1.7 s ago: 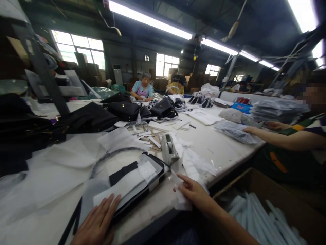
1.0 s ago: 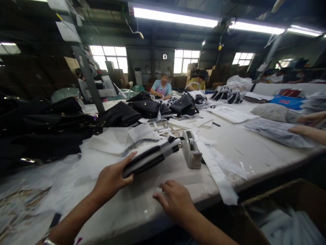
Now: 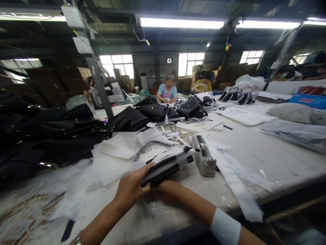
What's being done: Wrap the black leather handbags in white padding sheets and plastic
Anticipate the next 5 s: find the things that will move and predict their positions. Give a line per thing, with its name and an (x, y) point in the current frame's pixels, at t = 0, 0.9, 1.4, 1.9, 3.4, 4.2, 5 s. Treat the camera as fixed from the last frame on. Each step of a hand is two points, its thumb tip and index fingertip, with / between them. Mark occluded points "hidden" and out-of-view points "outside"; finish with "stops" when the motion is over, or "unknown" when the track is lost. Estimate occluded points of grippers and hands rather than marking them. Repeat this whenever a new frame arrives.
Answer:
black leather handbag with white padding: (167, 167) (157, 174) (158, 173) (159, 175) hidden (162, 175) (164, 177)
translucent plastic wrapping strip: (155, 211) (148, 158) (144, 157) (139, 151) (143, 159) (143, 177) (153, 190)
left hand: (144, 182)/(152, 161) (150, 196)/(160, 187) (156, 197)/(162, 187) (157, 201)/(163, 189) unknown
right hand: (155, 196)/(144, 192) (152, 158)/(150, 154) (144, 157)/(144, 156) (135, 153)/(137, 151) (141, 155)/(142, 159) (150, 181)/(143, 182) (159, 190)/(150, 191)

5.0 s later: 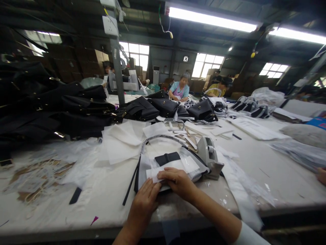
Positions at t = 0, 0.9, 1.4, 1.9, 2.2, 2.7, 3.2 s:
translucent plastic wrapping strip: (159, 178) (171, 222) (174, 234) (173, 227) (163, 196) (158, 180) (158, 179)
right hand: (164, 179)/(156, 178) (183, 210)/(174, 204) (174, 225)/(167, 222) (173, 219)/(166, 216) (163, 187)/(157, 186) (161, 180)/(159, 181) (157, 176)/(159, 172)

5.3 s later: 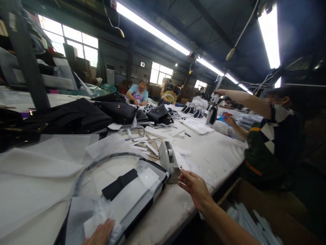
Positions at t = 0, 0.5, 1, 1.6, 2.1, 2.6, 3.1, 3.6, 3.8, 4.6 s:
black leather handbag with white padding: hidden hidden (115, 204) (100, 209) (105, 207) (110, 205) (114, 203) (113, 202) (114, 200) (124, 201)
translucent plastic wrapping strip: hidden hidden (102, 220) (105, 223) (106, 220) (107, 217) (106, 214) (104, 216) (104, 214) (93, 218)
small piece of clear tape: (180, 170) (182, 178) (167, 200) (102, 219) (106, 219) (101, 211) hidden hidden hidden hidden
right hand: (183, 170)/(183, 174) (184, 180)/(184, 182) (170, 202)/(171, 204) (106, 215)/(107, 211) (105, 215)/(106, 210) (97, 216)/(103, 198) (95, 192)/(96, 189) (101, 210)/(99, 198) (98, 207)/(99, 198) (154, 209)/(148, 203)

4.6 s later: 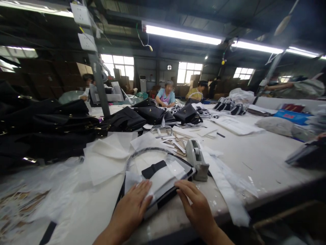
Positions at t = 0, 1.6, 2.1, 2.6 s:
black leather handbag with white padding: (157, 180) hidden hidden (164, 172)
right hand: (180, 192)/(175, 187) (237, 178)/(231, 173) (236, 167)/(236, 166) (240, 160)/(236, 158)

